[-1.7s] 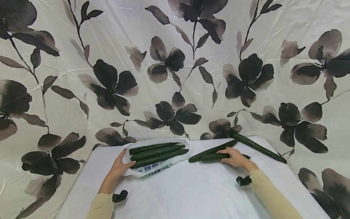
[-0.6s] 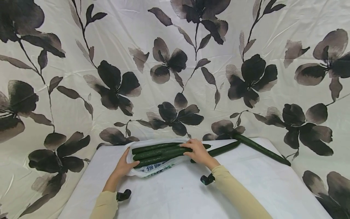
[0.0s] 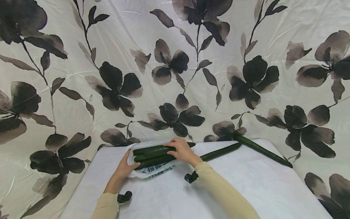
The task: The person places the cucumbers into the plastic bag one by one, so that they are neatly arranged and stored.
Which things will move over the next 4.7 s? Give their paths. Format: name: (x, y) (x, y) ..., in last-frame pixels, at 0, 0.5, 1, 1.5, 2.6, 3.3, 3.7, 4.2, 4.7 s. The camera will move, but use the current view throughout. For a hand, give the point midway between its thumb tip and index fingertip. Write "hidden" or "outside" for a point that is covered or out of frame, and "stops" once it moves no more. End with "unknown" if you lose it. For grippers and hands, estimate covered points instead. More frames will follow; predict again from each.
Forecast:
dark green cucumber: (167, 148) (160, 148) stops
right hand: (161, 149) (153, 147) (150, 148) (148, 147) (148, 148) (150, 148) (152, 147) (157, 146) (166, 144)

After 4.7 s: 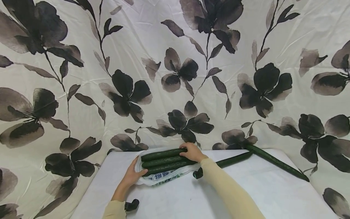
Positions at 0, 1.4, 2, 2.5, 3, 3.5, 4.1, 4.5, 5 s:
dark green cucumber: (228, 161) (228, 161) (228, 163) (228, 168) (223, 168) (207, 164) (187, 161) (175, 159) (168, 156)
right hand: (174, 150) (220, 156) (224, 162) (223, 166) (220, 167) (205, 164) (182, 159) (170, 157) (164, 154)

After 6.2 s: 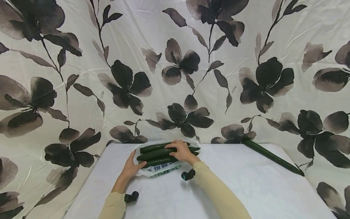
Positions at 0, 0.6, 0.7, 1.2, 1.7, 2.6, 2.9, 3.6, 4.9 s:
right hand: (162, 150) (162, 151) (162, 151) (164, 152) (164, 152) (170, 151) (177, 149) (205, 144) (255, 148)

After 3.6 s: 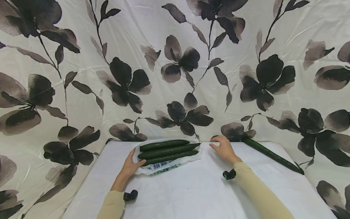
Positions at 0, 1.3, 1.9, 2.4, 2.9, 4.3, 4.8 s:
long dark green cucumber: (273, 156) (273, 156) (273, 155) (272, 156) (264, 156) (196, 137) (178, 139)
right hand: (204, 142) (254, 146) (257, 149) (255, 150) (248, 149) (186, 136) (169, 137)

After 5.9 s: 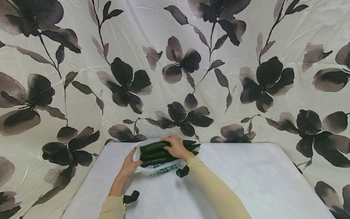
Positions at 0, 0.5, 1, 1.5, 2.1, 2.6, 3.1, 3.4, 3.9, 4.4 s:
left hand: (134, 154) (134, 154) (134, 155) (134, 155) (135, 156) (135, 156) (135, 154) (135, 154) (132, 153) (117, 155)
right hand: (157, 144) (156, 145) (156, 145) (157, 145) (158, 145) (160, 145) (171, 141) (182, 140) (203, 140) (224, 141)

